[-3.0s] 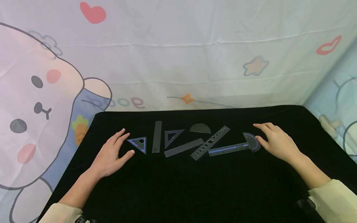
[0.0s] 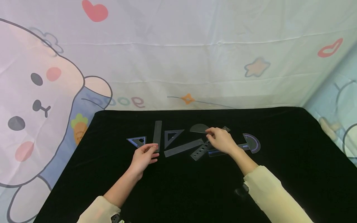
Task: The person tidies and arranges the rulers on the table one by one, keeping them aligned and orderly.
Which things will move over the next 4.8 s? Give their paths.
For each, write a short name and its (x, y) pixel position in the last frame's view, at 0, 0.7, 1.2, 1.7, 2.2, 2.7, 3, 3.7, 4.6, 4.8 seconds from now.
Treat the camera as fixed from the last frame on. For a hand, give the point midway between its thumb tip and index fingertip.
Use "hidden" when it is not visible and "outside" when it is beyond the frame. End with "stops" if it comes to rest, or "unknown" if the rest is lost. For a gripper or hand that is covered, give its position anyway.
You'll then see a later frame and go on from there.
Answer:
clear plain straight ruler: (184, 147) (184, 147) (184, 148) (184, 148) (183, 147) (182, 146) (181, 146) (179, 152) (172, 159) (168, 160)
left hand: (157, 143) (160, 144) (162, 145) (161, 145) (161, 145) (160, 145) (159, 145) (167, 156) (166, 162) (163, 163)
right hand: (203, 133) (199, 134) (197, 135) (196, 135) (197, 135) (196, 134) (195, 134) (190, 134) (181, 135) (177, 137)

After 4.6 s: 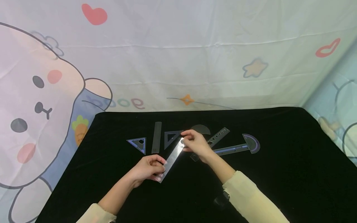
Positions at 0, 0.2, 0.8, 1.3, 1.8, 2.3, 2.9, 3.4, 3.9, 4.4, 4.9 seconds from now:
clear plain straight ruler: (172, 160) (168, 160) (159, 165) (152, 172) (142, 178) (133, 181) (122, 184) (117, 187) stops
left hand: (165, 163) (163, 164) (155, 169) (148, 176) (139, 182) (130, 185) (119, 189) (114, 191) stops
right hand: (181, 136) (177, 137) (168, 143) (160, 149) (151, 153) (143, 157) (134, 159) (129, 160) (128, 161) stops

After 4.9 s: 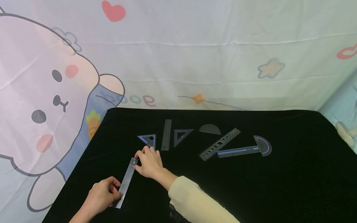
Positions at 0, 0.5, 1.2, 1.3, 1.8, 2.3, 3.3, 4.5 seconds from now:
left hand: (123, 186) (123, 186) (123, 186) (123, 186) (122, 184) (124, 176) (138, 154) (154, 135)
right hand: (137, 159) (136, 159) (135, 159) (135, 159) (136, 159) (141, 157) (157, 142) (169, 130)

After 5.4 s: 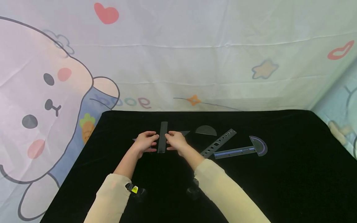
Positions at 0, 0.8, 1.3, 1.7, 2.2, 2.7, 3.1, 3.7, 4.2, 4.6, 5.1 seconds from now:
clear beveled straight ruler: (162, 137) (163, 137) (162, 137) (161, 136) (161, 136) (163, 137) (164, 141) (165, 145) (160, 152) (155, 158) (150, 164)
left hand: (157, 132) (158, 132) (159, 133) (159, 134) (160, 135) (161, 136) (162, 140) (162, 144) (158, 152) (154, 156) (149, 162)

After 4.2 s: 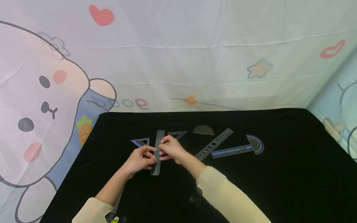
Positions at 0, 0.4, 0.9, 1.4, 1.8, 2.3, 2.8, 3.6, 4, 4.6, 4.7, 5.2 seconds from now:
clear beveled straight ruler: (158, 152) (153, 159) (148, 165) (143, 172) (140, 179) (137, 184) (135, 187) (133, 191) stops
left hand: (156, 152) (152, 157) (147, 162) (143, 170) (140, 175) (137, 181) (135, 183) (132, 187) stops
right hand: (160, 142) (155, 148) (151, 153) (149, 152) (148, 153) (145, 157) (145, 160) (143, 163) stops

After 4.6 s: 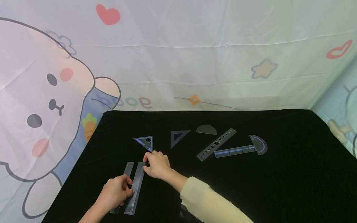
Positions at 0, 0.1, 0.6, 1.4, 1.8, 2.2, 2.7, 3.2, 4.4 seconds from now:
left hand: (135, 184) (135, 184) (135, 184) (135, 179) (138, 173) (144, 167) (149, 160) (155, 153) (183, 150)
right hand: (146, 161) (145, 161) (145, 161) (147, 158) (147, 157) (149, 156) (158, 152) (172, 143) (207, 128)

